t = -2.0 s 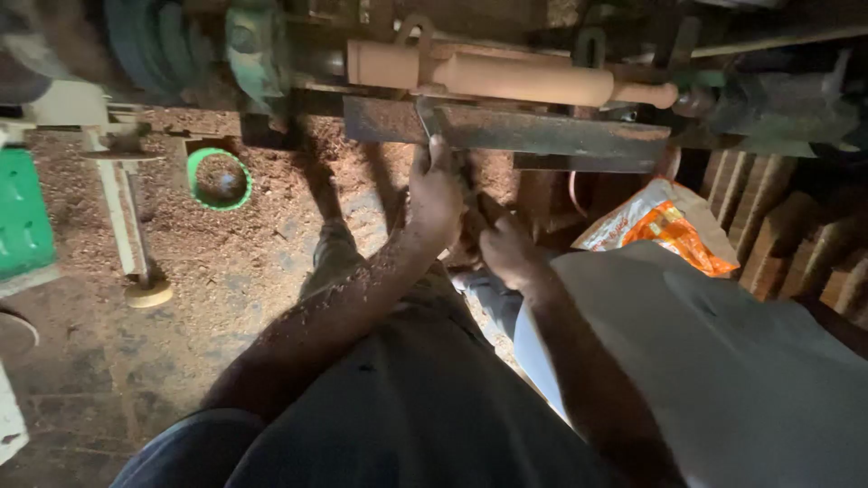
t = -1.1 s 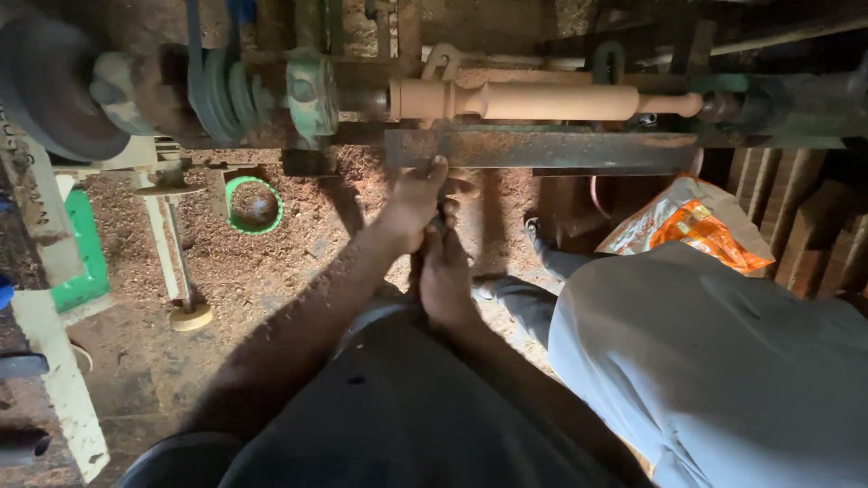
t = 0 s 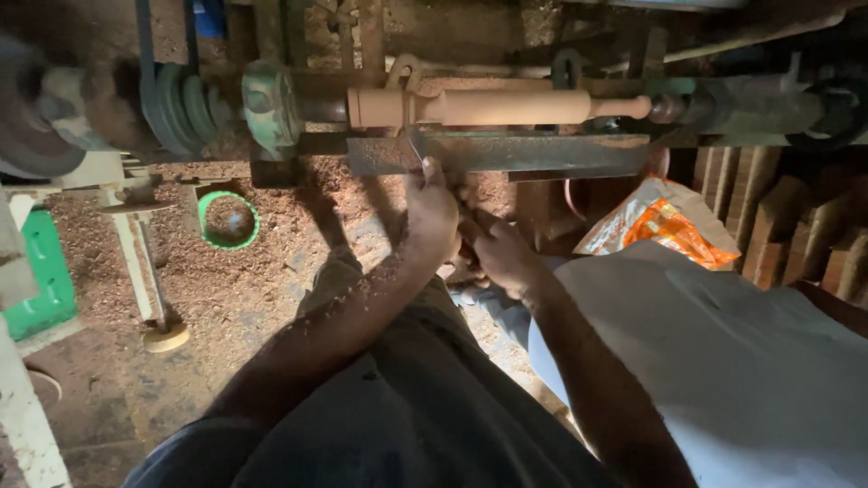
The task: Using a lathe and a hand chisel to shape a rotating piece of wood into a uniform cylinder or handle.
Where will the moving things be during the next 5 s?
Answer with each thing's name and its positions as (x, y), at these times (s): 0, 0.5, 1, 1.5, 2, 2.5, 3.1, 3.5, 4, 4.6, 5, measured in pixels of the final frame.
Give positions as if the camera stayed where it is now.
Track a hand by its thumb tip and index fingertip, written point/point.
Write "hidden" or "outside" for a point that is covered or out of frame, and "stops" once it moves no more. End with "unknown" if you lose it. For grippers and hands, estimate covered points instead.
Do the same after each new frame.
long-handled wood chisel: (458, 207) (432, 223) (458, 219) (437, 224) (427, 223) (455, 218) (432, 225) (421, 228) (451, 230) (449, 229) (414, 223)
left hand: (431, 159)/(442, 163) (433, 168)/(450, 189) (430, 166)/(448, 175) (426, 175)/(445, 197) (430, 171)/(450, 193) (425, 169)/(442, 179) (420, 182)/(448, 195) (420, 176)/(442, 193) (429, 168)/(451, 189) (430, 176)/(447, 193) (426, 169)/(444, 192)
right hand: (465, 222)/(454, 238) (434, 233)/(421, 231) (458, 224)/(448, 234) (441, 245)/(430, 244) (423, 234)/(409, 247) (451, 231)/(448, 203) (439, 238)/(435, 253) (417, 245)/(409, 252) (447, 230)/(440, 231) (449, 231)/(439, 220) (405, 236)/(390, 250)

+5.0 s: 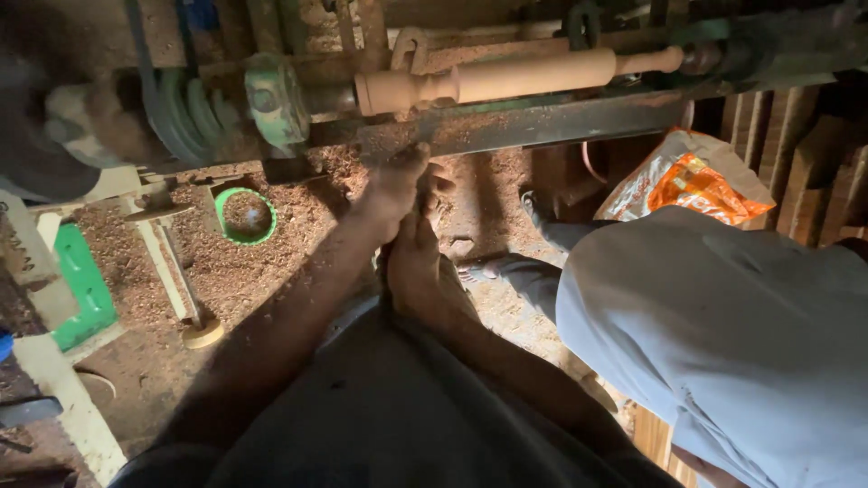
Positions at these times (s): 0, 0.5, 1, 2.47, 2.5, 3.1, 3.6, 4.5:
long-handled wood chisel: (414, 203) (450, 207) (428, 205) (434, 208) (435, 207) (439, 195) (457, 198) (453, 183)
left hand: (422, 145)/(443, 169) (430, 142)/(448, 166) (424, 147)/(441, 169) (442, 152)/(452, 162) (442, 153)/(454, 166) (433, 143)/(449, 163) (428, 139)/(444, 156) (448, 125)/(456, 139)
right hand: (406, 217)/(393, 232) (445, 220)/(445, 188) (421, 210)/(407, 218) (430, 217)/(413, 228) (430, 219)/(412, 230) (424, 211)/(429, 183) (457, 217)/(453, 203) (463, 193)/(443, 210)

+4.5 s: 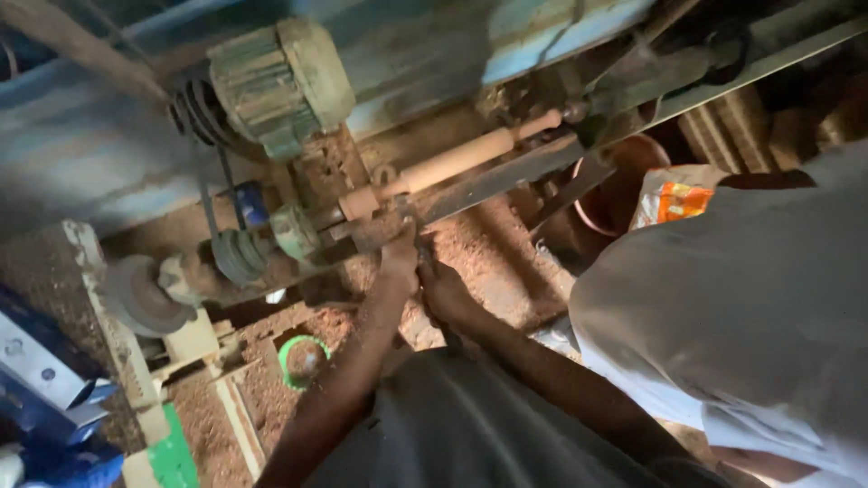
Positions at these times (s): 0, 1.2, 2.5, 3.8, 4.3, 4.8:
long-handled wood chisel: (425, 258) (419, 247) (507, 324) (393, 311) (409, 275) (396, 280)
left hand: (412, 221)/(422, 229) (409, 209)/(423, 221) (407, 320)/(400, 295) (360, 269)/(381, 269) (367, 239)/(383, 248) (370, 242)/(403, 255)
right hand: (426, 258)/(420, 277) (417, 248)/(414, 248) (508, 338)/(509, 334) (409, 332)/(410, 317) (420, 281)/(406, 264) (409, 290)/(402, 277)

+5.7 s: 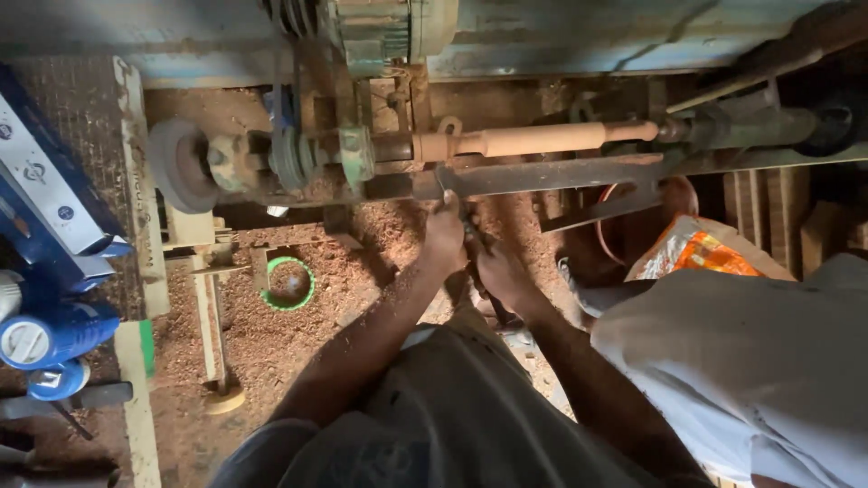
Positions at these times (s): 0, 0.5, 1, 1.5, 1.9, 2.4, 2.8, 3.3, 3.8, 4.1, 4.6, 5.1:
long-handled wood chisel: (471, 237) (452, 241) (470, 241) (487, 239) (459, 241) (468, 239) (485, 227) (451, 242) (475, 235) (484, 229) (475, 233) (482, 240)
left hand: (448, 193)/(463, 200) (450, 197)/(467, 212) (467, 197)/(480, 216) (457, 195)/(465, 205) (455, 195)/(463, 205) (461, 196)/(475, 214) (453, 185)/(454, 192) (454, 194)/(460, 211) (460, 188)/(471, 199) (462, 185)/(472, 192) (455, 189)/(465, 203) (467, 189)/(477, 203)
right hand: (472, 249)/(470, 246) (457, 243)/(443, 263) (470, 246)/(459, 272) (489, 238)/(483, 260) (462, 244)/(449, 262) (465, 249)/(457, 246) (481, 229)/(476, 250) (447, 245)/(437, 262) (466, 244)/(467, 226) (484, 237)/(474, 246) (466, 249)/(475, 220) (480, 235)/(474, 246)

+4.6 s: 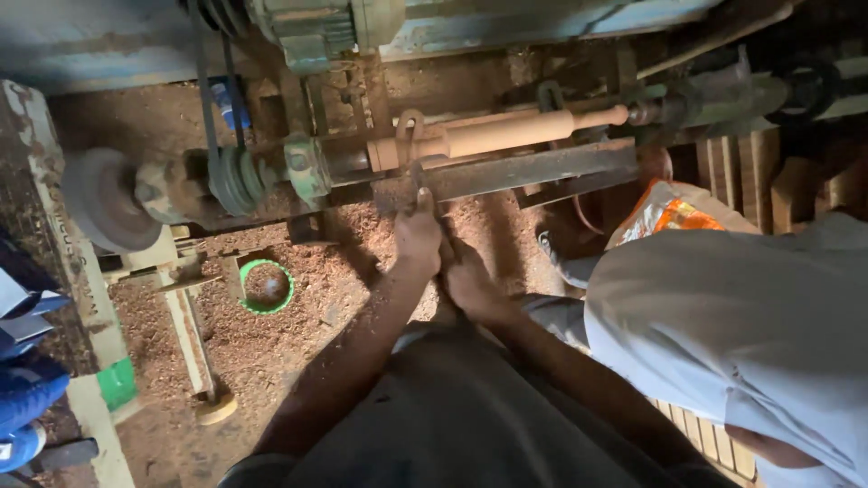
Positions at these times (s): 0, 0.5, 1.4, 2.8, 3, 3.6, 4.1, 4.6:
long-handled wood chisel: (442, 240) (450, 246) (447, 243) (452, 239) (443, 241) (452, 233) (467, 227) (443, 232)
left hand: (419, 192)/(430, 205) (431, 193)/(442, 206) (423, 200)/(436, 207) (429, 192)/(444, 204) (430, 193)/(446, 209) (434, 200)/(448, 202) (435, 185)/(434, 189) (427, 189)/(442, 202)
right hand: (432, 263)/(440, 228) (448, 242)/(442, 251) (448, 268)/(441, 243) (452, 241)/(442, 258) (438, 260)/(438, 237) (454, 233)/(447, 245) (463, 226)/(462, 207) (444, 243)/(434, 249)

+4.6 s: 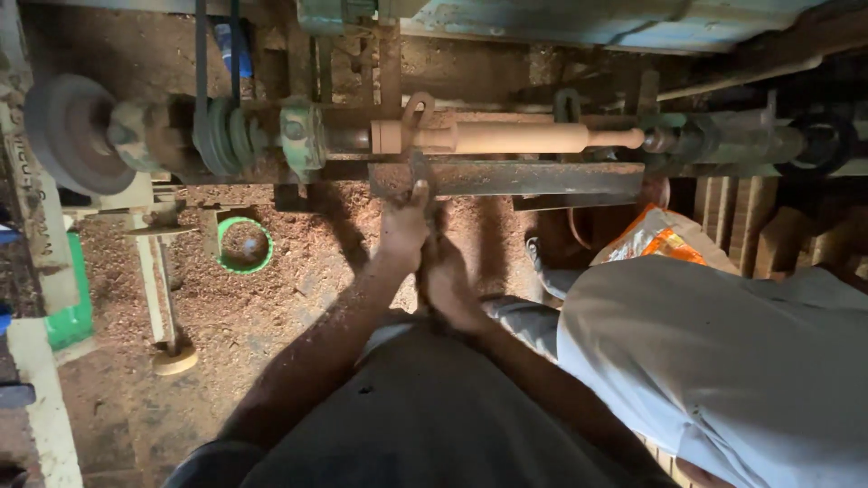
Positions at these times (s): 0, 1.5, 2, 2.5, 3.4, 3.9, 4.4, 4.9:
long-handled wood chisel: (429, 230) (434, 228) (436, 239) (436, 235) (446, 226) (419, 238) (400, 239) (418, 245)
left hand: (418, 184)/(431, 200) (431, 187)/(437, 188) (444, 198)/(454, 202) (446, 193)/(452, 209) (416, 183)/(416, 180) (390, 186)/(408, 191) (399, 186)/(410, 192) (395, 191)/(413, 204)
right hand: (428, 240)/(418, 246) (438, 223)/(425, 241) (439, 238)/(422, 253) (437, 231)/(418, 249) (444, 221)/(441, 239) (423, 249)/(417, 227) (399, 238)/(385, 259) (420, 242)/(408, 262)

